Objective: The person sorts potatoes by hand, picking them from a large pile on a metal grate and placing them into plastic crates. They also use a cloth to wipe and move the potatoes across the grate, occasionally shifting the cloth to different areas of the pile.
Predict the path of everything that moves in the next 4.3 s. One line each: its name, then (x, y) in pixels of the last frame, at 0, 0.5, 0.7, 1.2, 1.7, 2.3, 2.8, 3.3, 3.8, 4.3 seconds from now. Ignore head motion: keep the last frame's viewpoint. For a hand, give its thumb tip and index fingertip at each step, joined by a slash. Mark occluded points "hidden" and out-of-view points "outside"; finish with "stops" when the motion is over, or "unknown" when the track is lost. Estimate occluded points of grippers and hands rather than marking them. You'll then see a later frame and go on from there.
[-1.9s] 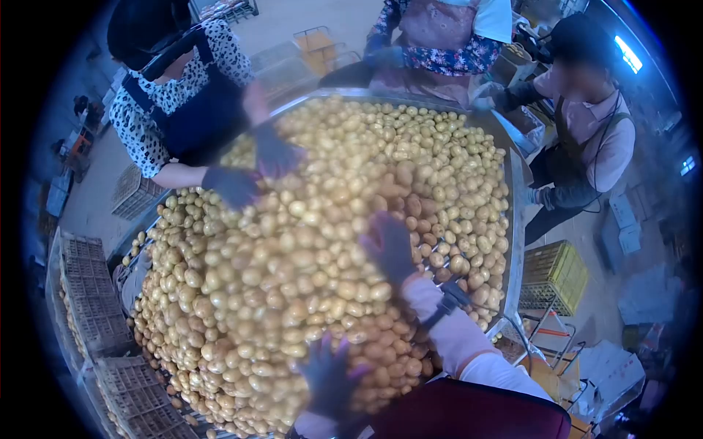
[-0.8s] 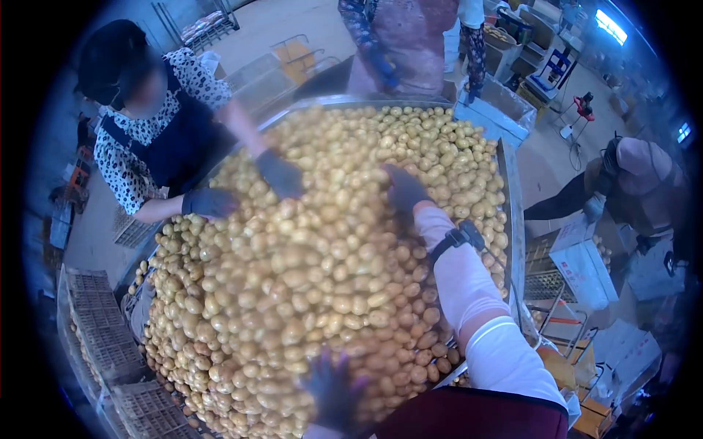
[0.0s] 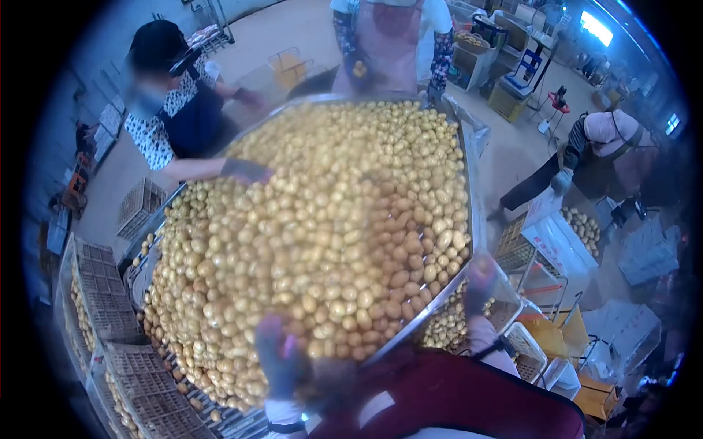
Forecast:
gray-brown cloth: (330, 379) (330, 377) (324, 381) (158, 350) (264, 324) (287, 295) (261, 311) (244, 340) (312, 262) (346, 245)
left hand: (292, 338)/(278, 320) (329, 385)/(312, 365) (316, 373)/(303, 360) (149, 349)/(144, 327) (202, 326)/(213, 330) (264, 316)/(239, 299) (208, 316)/(208, 304) (152, 350)/(154, 337) (185, 277)/(177, 265) (288, 314)/(275, 301)
right hand: (474, 272)/(482, 262) (427, 330)/(433, 316) (340, 375)/(328, 354) (271, 337)/(257, 307) (320, 253)/(322, 246) (333, 259)/(327, 235) (311, 296)/(310, 260) (370, 223)/(369, 211) (438, 118)/(445, 100) (388, 262)/(392, 252)

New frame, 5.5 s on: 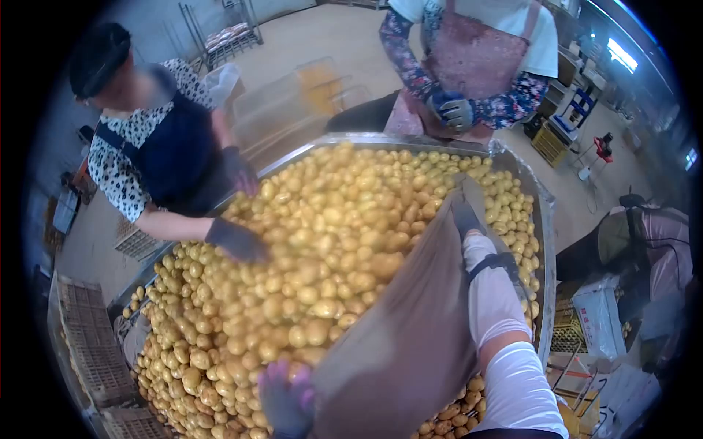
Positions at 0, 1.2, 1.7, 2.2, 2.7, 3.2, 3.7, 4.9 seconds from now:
gray-brown cloth: (401, 329) (410, 334) (408, 340) (417, 350) (401, 353) (401, 356) (403, 356) outside
left hand: (313, 386)/(304, 368) (322, 391)/(316, 371) (330, 393)/(326, 372) stops
right hand: (449, 199)/(451, 183) (415, 227)/(418, 208) (386, 302)/(379, 279) (392, 311)/(381, 285) (360, 255)/(356, 228) (343, 310)/(327, 284) (363, 329)/(349, 307) (599, 146)/(583, 126)

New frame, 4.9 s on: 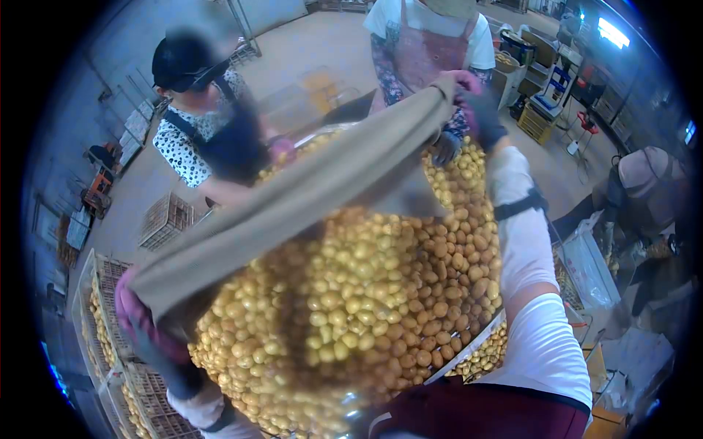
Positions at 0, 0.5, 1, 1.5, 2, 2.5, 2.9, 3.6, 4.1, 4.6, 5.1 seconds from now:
gray-brown cloth: (308, 192) (419, 294) (404, 296) (385, 312) (378, 289) (372, 295) (364, 289) (370, 293) (372, 295) (344, 279) (356, 291)
left hand: (148, 305)/(135, 282) (352, 374)/(348, 355) (350, 356)/(340, 339) (350, 358)/(339, 341) (352, 361)/(340, 347) (353, 362)/(341, 348) (352, 358)/(338, 342) (353, 356)/(339, 341) (350, 354)/(338, 339) (355, 355)/(340, 342) (354, 356)/(337, 336)
right hand: (452, 86)/(445, 80) (511, 264)/(515, 249) (437, 268)/(439, 250) (382, 247)/(385, 227) (351, 243)/(352, 227) (356, 278)/(356, 263) (344, 241)/(349, 230) (336, 244)/(340, 239) (347, 287)/(347, 274) (309, 233)/(310, 219) (337, 277)/(336, 253)

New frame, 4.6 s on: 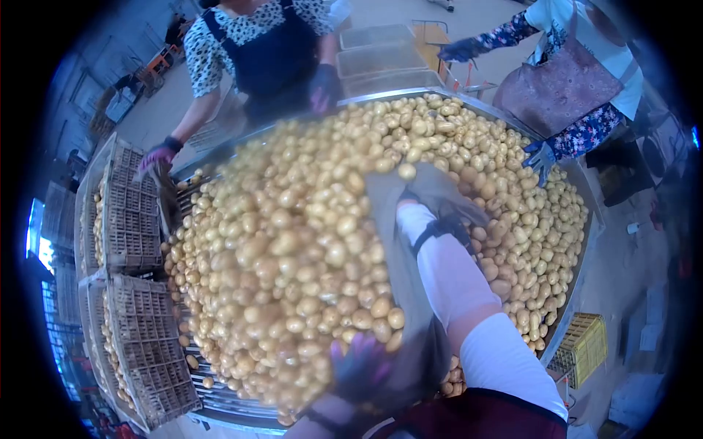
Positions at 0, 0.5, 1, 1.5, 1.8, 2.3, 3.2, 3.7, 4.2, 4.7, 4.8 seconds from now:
gray-brown cloth: (412, 280) (427, 307) (420, 288) (435, 312) (436, 303) (419, 303) (431, 310) (426, 313) (442, 356) (425, 366) (435, 355)
left hand: (388, 367)/(378, 348) (386, 368)/(380, 344) (390, 365)/(381, 344) (394, 367)/(385, 344) (393, 365)/(385, 342) (391, 363)/(386, 340) (395, 361)/(388, 339) (394, 361)/(388, 340) (332, 371)/(334, 358) (278, 428)/(277, 416) (305, 430)/(304, 417)
right hand: (388, 203)/(395, 187) (415, 285)/(426, 255) (399, 221)/(408, 191) (450, 287)/(447, 266) (447, 216)/(447, 194) (395, 248)/(396, 217) (431, 260)/(430, 239) (415, 226)/(415, 210) (517, 291)/(511, 274) (516, 372)/(515, 363) (513, 379)/(514, 371)

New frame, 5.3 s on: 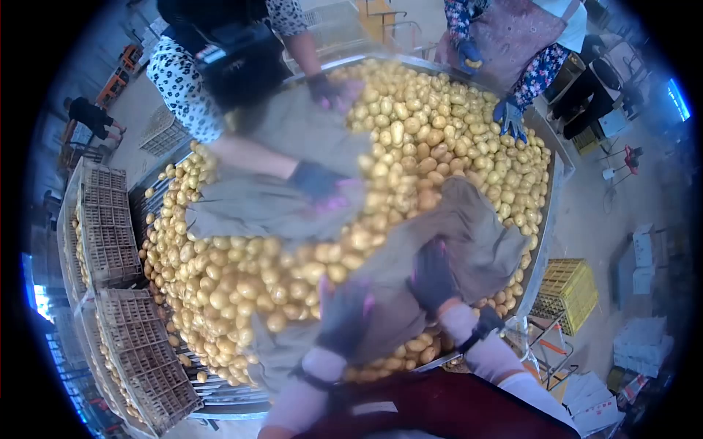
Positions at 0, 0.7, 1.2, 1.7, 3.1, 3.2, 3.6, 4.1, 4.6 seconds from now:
gray-brown cloth: (401, 280) (397, 271) (354, 276) (365, 275) (395, 321) (391, 315) (398, 253) (380, 316) (273, 337)
left hand: (373, 301)/(366, 282) (366, 336)/(360, 313) (353, 344)/(345, 320) (353, 350)/(344, 325) (357, 361)/(349, 343) (367, 358)/(362, 334) (385, 300)/(383, 273) (329, 374)/(324, 357) (218, 365)/(197, 355)
right hand: (411, 273)/(419, 249) (376, 288)/(382, 288) (349, 203)/(350, 201) (367, 279)/(372, 273) (451, 342)/(457, 329) (433, 333)/(441, 315) (434, 225)/(431, 209) (421, 320)/(425, 307) (297, 329)/(297, 308)

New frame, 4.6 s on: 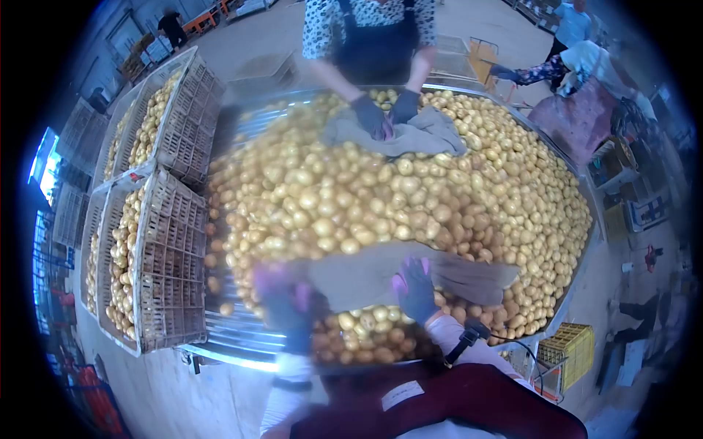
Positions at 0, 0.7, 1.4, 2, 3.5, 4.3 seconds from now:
gray-brown cloth: (379, 274) (348, 195) (330, 208) (328, 223) (367, 308) (360, 299)
left hand: (302, 287)/(282, 269) (324, 199)/(321, 181) (309, 205)/(306, 180) (310, 227)/(307, 201) (347, 327)/(340, 302) (344, 311)/(342, 282)
right hand: (394, 278)/(404, 259) (368, 180)/(373, 165) (337, 209)/(340, 194) (341, 231)/(341, 214) (412, 329)/(416, 306) (393, 309)/(393, 296)

